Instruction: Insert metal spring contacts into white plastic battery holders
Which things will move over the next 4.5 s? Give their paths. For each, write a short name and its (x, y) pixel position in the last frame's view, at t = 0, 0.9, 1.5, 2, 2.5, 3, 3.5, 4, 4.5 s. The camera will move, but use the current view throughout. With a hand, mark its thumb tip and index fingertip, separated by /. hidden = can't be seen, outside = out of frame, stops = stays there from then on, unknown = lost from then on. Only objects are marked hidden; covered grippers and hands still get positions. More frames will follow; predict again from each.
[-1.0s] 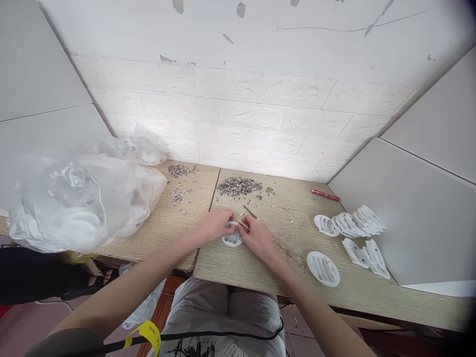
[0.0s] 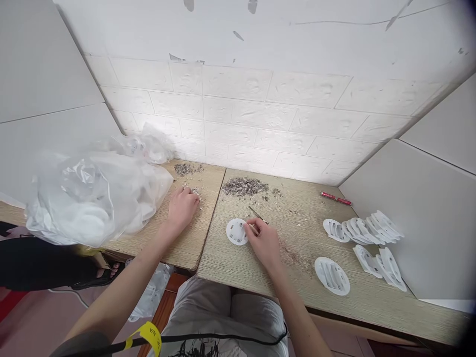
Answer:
round white plastic battery holder: (237, 232) (233, 222) (233, 224) (233, 207) (238, 206) (238, 208) (236, 209) (236, 209) (229, 201)
thin metal insertion tool: (256, 213) (257, 202) (258, 195) (254, 195) (253, 198) (252, 202) (252, 202) (252, 204) (259, 207)
left hand: (196, 200)/(199, 205) (236, 199)/(235, 192) (235, 218)/(228, 216) (236, 196)/(234, 198) (237, 197)/(243, 197) (237, 197)/(240, 204) (237, 194)/(240, 204) (236, 193)/(238, 206) (227, 187)/(234, 192)
right hand: (246, 224)/(245, 228) (236, 199)/(235, 203) (245, 197)/(247, 200) (242, 198)/(241, 201) (245, 198)/(241, 196) (244, 201)/(241, 202) (243, 200)/(243, 207) (243, 200)/(243, 208) (252, 208)/(254, 212)

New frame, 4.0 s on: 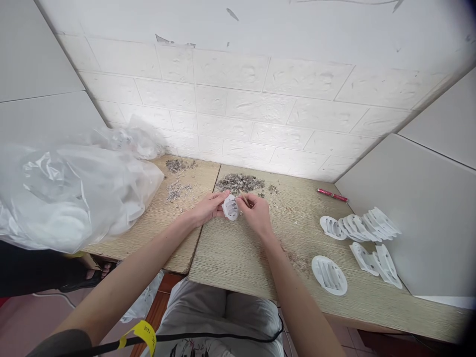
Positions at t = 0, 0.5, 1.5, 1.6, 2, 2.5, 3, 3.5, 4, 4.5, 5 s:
round white plastic battery holder: (231, 207) (223, 199) (225, 202) (226, 203) (226, 204) (226, 204) (227, 206) (226, 205) (228, 207) (228, 210) (228, 204)
left hand: (231, 191)/(233, 204) (221, 184)/(228, 190) (228, 186)/(231, 199) (228, 187)/(230, 201) (228, 187)/(231, 202) (228, 188)/(232, 202) (229, 188)/(234, 202) (229, 188)/(233, 202) (232, 191)/(233, 207) (234, 193)/(231, 212) (229, 187)/(234, 202)
right hand: (237, 198)/(238, 207) (247, 206)/(250, 211) (239, 202)/(236, 207) (239, 202)/(235, 206) (239, 203)/(235, 206) (240, 203)/(235, 205) (241, 203)/(236, 205) (240, 203)/(236, 206) (239, 204)/(235, 208) (239, 205)/(237, 212) (240, 204)/(235, 207)

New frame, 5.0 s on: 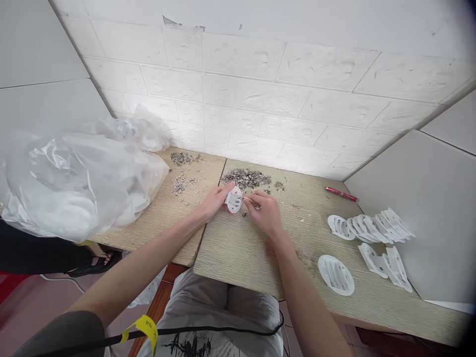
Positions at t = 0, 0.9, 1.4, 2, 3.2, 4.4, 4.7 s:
right hand: (246, 199)/(241, 202) (245, 200)/(242, 206) (243, 200)/(245, 211) (245, 199)/(245, 209) (243, 200)/(245, 211) stops

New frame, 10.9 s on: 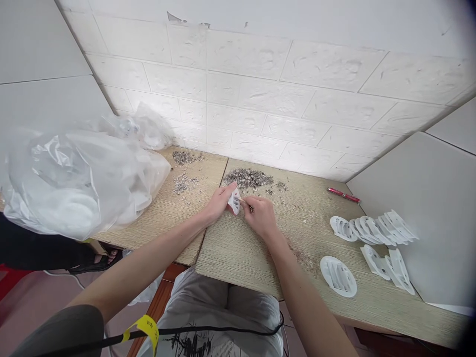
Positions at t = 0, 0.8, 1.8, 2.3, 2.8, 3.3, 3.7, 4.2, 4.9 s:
round white plastic battery holder: (235, 201) (244, 197) (244, 197) (244, 197) (246, 195) (244, 200) (247, 202) (244, 201) (241, 205)
thin metal insertion tool: (247, 205) (258, 194) (256, 210) (258, 209) (259, 208) (258, 210) (257, 211) (254, 210) (254, 195)
left hand: (240, 181)/(238, 198) (243, 185)/(244, 188) (245, 191)/(241, 195) (246, 193)/(241, 194) (244, 193)/(241, 194) (245, 200)/(237, 196) (244, 199)/(237, 197) (244, 197)/(231, 197) (243, 198)/(243, 195)
right hand: (244, 202)/(242, 211) (249, 192)/(249, 197) (247, 193)/(251, 201) (248, 193)/(252, 201) (251, 192)/(252, 198) (248, 194)/(251, 203) stops

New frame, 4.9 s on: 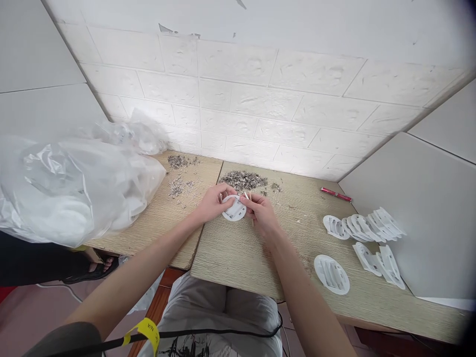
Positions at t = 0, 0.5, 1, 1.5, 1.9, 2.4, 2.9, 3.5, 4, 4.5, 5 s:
round white plastic battery holder: (234, 207) (233, 206) (228, 202) (227, 216) (227, 228) (226, 231) (246, 212) (242, 198) (246, 201) (337, 233) (344, 252)
thin metal insertion tool: (247, 197) (252, 201) (263, 210) (269, 208) (269, 208) (267, 207) (260, 196) (259, 200) (256, 201) stops
left hand: (236, 200)/(236, 197) (231, 199)/(232, 199) (234, 195)/(231, 196) (234, 211)/(238, 217) (227, 222)/(235, 230) (232, 223)/(234, 229) (249, 204)/(251, 204) (243, 190)/(242, 191) (247, 192)/(245, 194) (243, 190)/(245, 192) (244, 195)/(248, 197)
right hand: (240, 197)/(243, 204) (247, 190)/(242, 200) (255, 189)/(249, 197) (265, 186)/(257, 193) (265, 187)/(259, 193) (264, 188)/(257, 193) (258, 195)/(253, 195) (260, 190)/(253, 191) (238, 206)/(247, 187) (324, 231)/(345, 229) (328, 243)/(346, 248)

